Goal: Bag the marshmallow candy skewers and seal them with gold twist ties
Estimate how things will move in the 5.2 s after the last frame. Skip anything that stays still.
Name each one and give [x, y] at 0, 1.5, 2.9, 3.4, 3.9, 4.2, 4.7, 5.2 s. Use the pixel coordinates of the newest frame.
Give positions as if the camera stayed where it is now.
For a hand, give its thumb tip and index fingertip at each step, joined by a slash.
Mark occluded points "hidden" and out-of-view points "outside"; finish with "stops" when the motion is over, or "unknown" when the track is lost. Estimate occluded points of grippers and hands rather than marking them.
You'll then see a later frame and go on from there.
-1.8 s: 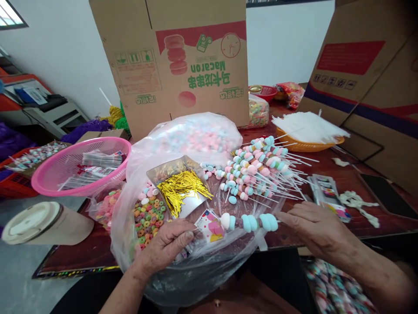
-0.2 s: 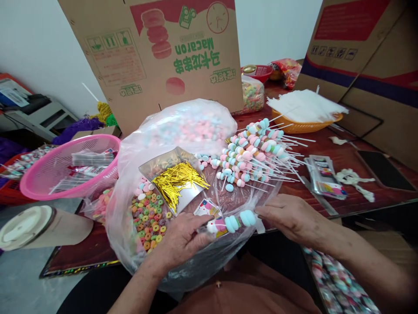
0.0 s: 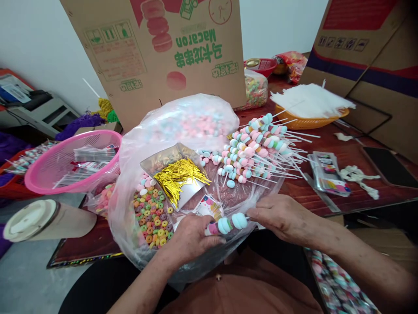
pastel marshmallow skewer with blue end: [225, 225] [212, 231] [210, 229] [208, 230] [209, 229] [211, 223] [188, 223] [188, 220]
clear printed candy bag: [199, 229] hidden [190, 231] [192, 230] [193, 229] [175, 223] [169, 215] [169, 217]
right hand: [258, 217]/[250, 222] [244, 222]/[233, 220] [246, 223]/[234, 220] [240, 225]/[230, 221] [240, 231]/[230, 225] [232, 227]/[231, 233] [211, 231]/[212, 246] [217, 232]/[211, 233]

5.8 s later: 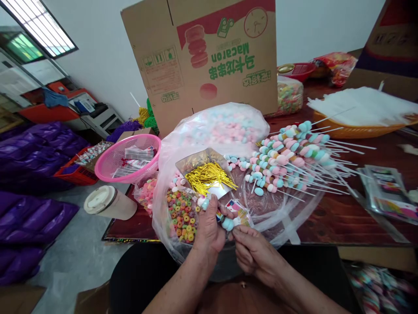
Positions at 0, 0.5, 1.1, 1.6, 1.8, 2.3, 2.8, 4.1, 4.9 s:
pastel marshmallow skewer with blue end: [217, 215] [218, 215] [220, 217] [222, 214] [224, 210] [225, 209] [226, 212] [229, 203] [226, 205]
clear printed candy bag: [202, 202] [205, 205] [204, 201] [203, 197] [213, 200] [215, 199] [220, 206] [224, 197] [226, 205]
left hand: [213, 193]/[218, 207] [205, 184]/[208, 188] [208, 188]/[217, 201] [229, 200]/[232, 213] [228, 203]/[237, 209] [232, 203]/[241, 209] [216, 190]/[220, 188] [225, 211]/[225, 207] [222, 193]/[220, 191]
right hand: [233, 229]/[231, 243] [236, 233]/[239, 248] [234, 231]/[233, 248] [233, 228]/[235, 244] [238, 226]/[239, 239] [240, 225]/[241, 239] [240, 227]/[238, 243] [245, 226]/[243, 237] [240, 225]/[246, 243]

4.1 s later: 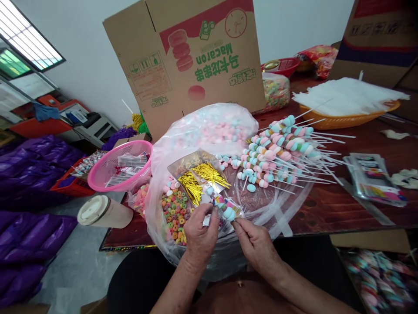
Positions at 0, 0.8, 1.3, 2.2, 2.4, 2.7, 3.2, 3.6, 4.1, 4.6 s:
pastel marshmallow skewer with blue end: [219, 202] [215, 205] [211, 200] [210, 238] [204, 255] [197, 264] [200, 244] [179, 243] [194, 241] [199, 245]
clear printed candy bag: [214, 197] [215, 205] [209, 198] [210, 238] [204, 255] [196, 266] [200, 244] [179, 243] [194, 241] [199, 245]
gold twist tie: hidden hidden hidden hidden hidden hidden hidden [199, 174] [189, 216] [196, 221]
left hand: [215, 211]/[214, 207] [210, 193]/[210, 191] [231, 212]/[240, 217] [217, 224]/[219, 237] [217, 230]/[218, 241] [216, 239]/[212, 256] [197, 239]/[204, 236] [182, 216]/[184, 219] [197, 215]/[201, 219] [204, 222]/[210, 223]
right hand: [235, 224]/[234, 235] [230, 223]/[237, 241] [231, 221]/[229, 231] [216, 221]/[222, 231] [215, 218]/[220, 228] [217, 238]/[203, 233] [204, 227]/[211, 241] [203, 180]/[206, 185] [195, 218]/[204, 227] [203, 224]/[203, 226]

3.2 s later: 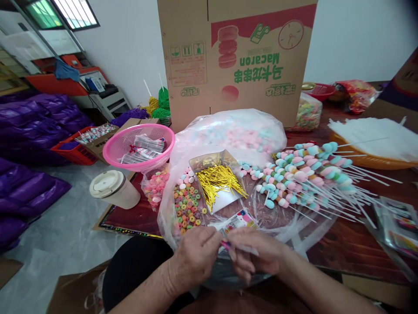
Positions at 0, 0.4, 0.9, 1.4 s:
pastel marshmallow skewer with blue end: [221, 249] [195, 241] [213, 243] [222, 250]
clear printed candy bag: [221, 249] [195, 241] [213, 243] [222, 250]
gold twist tie: hidden [221, 174] [211, 215] [221, 223]
left hand: [219, 242]/[225, 241] [203, 214]/[202, 217] [220, 216]/[222, 222] [232, 227]/[234, 229]
right hand: [228, 232]/[233, 249] [224, 182]/[225, 187] [219, 219]/[226, 232] [229, 229]/[227, 230]

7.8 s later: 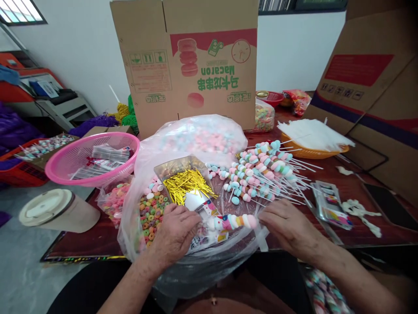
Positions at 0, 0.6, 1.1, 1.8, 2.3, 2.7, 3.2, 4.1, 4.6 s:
pastel marshmallow skewer with pink end: [230, 222] [192, 215] [185, 216] [190, 227] [185, 222] stops
clear printed candy bag: [204, 225] [182, 208] [174, 212] [180, 221] [177, 217] [178, 216] [182, 218] [182, 221] [187, 221]
left hand: [197, 224]/[201, 223] [187, 194]/[192, 203] [186, 203]/[197, 212] [171, 199]/[180, 209] [174, 203]/[188, 213] [169, 195]/[179, 200] [171, 198]/[187, 206] [171, 198]/[180, 207] [178, 201]/[192, 210]
right hand: [267, 220]/[259, 224] [211, 233]/[207, 240] [218, 231]/[217, 241] [229, 240]/[223, 238] [221, 242]/[219, 252] [218, 245]/[225, 261] [222, 246]/[218, 253] [219, 243]/[222, 256] [213, 248]/[214, 259]

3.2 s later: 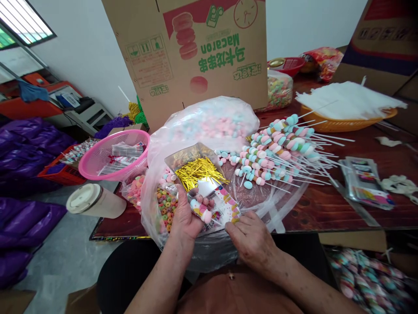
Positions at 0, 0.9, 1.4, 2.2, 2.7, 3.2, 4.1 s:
pastel marshmallow skewer with pink end: [197, 208] [196, 208] [198, 205] [205, 189] [204, 190] [203, 201] [206, 227]
clear printed candy bag: [193, 203] [194, 206] [198, 205] [205, 189] [204, 190] [202, 200] [206, 227]
left hand: [180, 185]/[196, 192] [182, 186]/[190, 193] [188, 188]/[202, 195] [212, 206]/[213, 205] [206, 206]/[209, 207] [218, 222]/[222, 227] [215, 207]/[218, 215]
right hand: [233, 227]/[230, 234] [230, 225]/[234, 236] [225, 229]/[227, 239] [223, 214]/[228, 229] [221, 219]/[226, 233] [223, 215]/[228, 228] [224, 202]/[223, 200]

